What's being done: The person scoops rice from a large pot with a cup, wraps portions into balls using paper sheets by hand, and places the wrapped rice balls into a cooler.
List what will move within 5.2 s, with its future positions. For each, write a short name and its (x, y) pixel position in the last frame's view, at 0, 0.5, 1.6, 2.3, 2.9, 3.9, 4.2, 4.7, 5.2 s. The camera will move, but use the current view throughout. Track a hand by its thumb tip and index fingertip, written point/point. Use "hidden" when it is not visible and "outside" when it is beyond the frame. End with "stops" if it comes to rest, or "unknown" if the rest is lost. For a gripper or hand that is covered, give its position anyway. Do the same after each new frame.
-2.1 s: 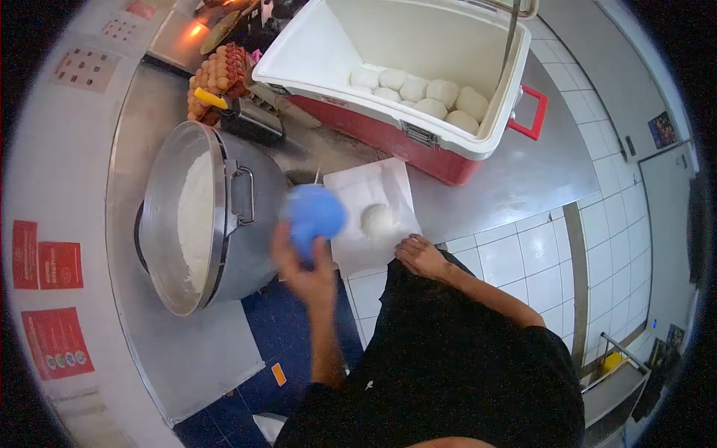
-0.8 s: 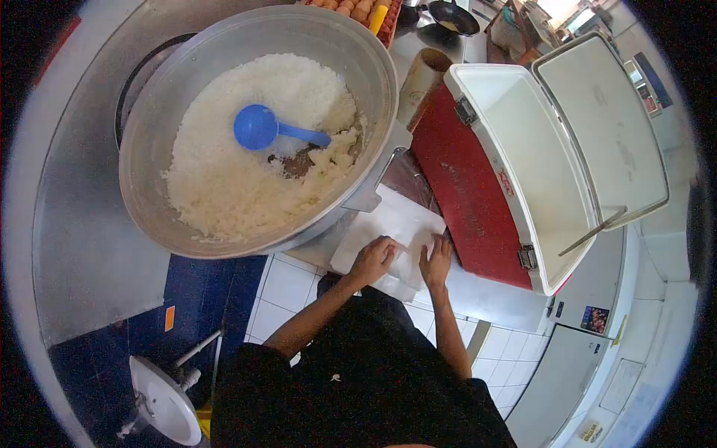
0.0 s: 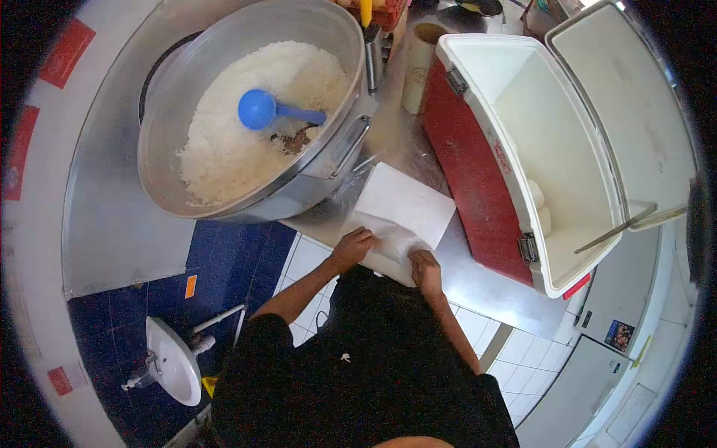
blue plastic scoop: (266, 110) (266, 110) (266, 110) (266, 110) (266, 110) (266, 110) (226, 129) (258, 77) (302, 110)
rice ball in white paper: (394, 244) (397, 237) (404, 220) (590, 179) (492, 165) hidden hidden hidden hidden
left hand: (367, 248)/(376, 241) (383, 230)/(385, 220) (390, 215)/(395, 209) (472, 283)/(470, 226) (339, 285)/(319, 261) (296, 97)/(320, 78) (200, 123)/(214, 95) (244, 54)/(249, 51) (291, 84)/(291, 93)
right hand: (414, 262)/(410, 254) (412, 250)/(420, 243) (410, 226)/(422, 215) (591, 171)/(589, 162) (481, 162)/(495, 155) (539, 168)/(541, 161) (565, 141)/(560, 138) (544, 123)/(540, 126) (542, 123)/(538, 124)

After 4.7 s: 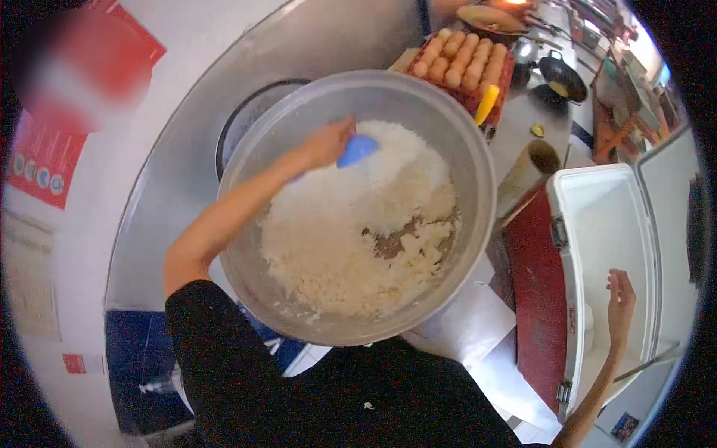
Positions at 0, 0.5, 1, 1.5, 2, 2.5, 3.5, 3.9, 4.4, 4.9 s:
blue plastic scoop: (354, 151) (400, 210) (403, 234) (371, 254) (460, 342) (468, 330) (458, 333) (352, 250) (372, 206) (372, 206)
left hand: (347, 131)/(352, 127) (399, 192)/(397, 200) (407, 224)/(405, 228) (370, 256)/(381, 266) (462, 348)/(472, 355) (467, 342)/(468, 321) (468, 365)/(465, 348) (454, 429)/(464, 447) (443, 332)/(442, 327) (459, 324)/(460, 321)
right hand: (615, 276)/(610, 275) (614, 280)/(610, 278) (615, 284)/(611, 281) (625, 297)/(625, 287) (454, 383)/(458, 381) (444, 376)/(452, 364) (452, 378)/(455, 368) (457, 374)/(459, 362) (473, 354)/(472, 354) (491, 323)/(503, 315)

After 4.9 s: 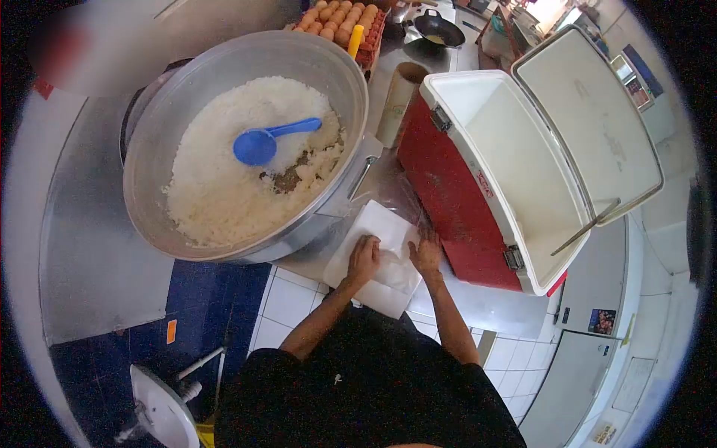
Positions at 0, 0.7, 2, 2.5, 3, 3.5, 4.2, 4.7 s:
rice ball in white paper: (391, 267) (382, 273) (383, 260) (394, 237) (507, 276) (534, 157) (485, 185) hidden
left hand: (380, 247)/(380, 243) (359, 277)/(365, 272) (368, 272)/(372, 250) (379, 232)/(378, 226) (482, 280)/(480, 247) (497, 283)/(477, 239) (441, 318)/(439, 305) (550, 387)/(551, 382)
right hand: (413, 240)/(421, 229) (402, 286)/(399, 277) (383, 278)/(399, 263) (395, 244)/(408, 233) (510, 285)/(546, 252) (531, 156)/(531, 144) (476, 193)/(480, 181) (575, 366)/(573, 363)

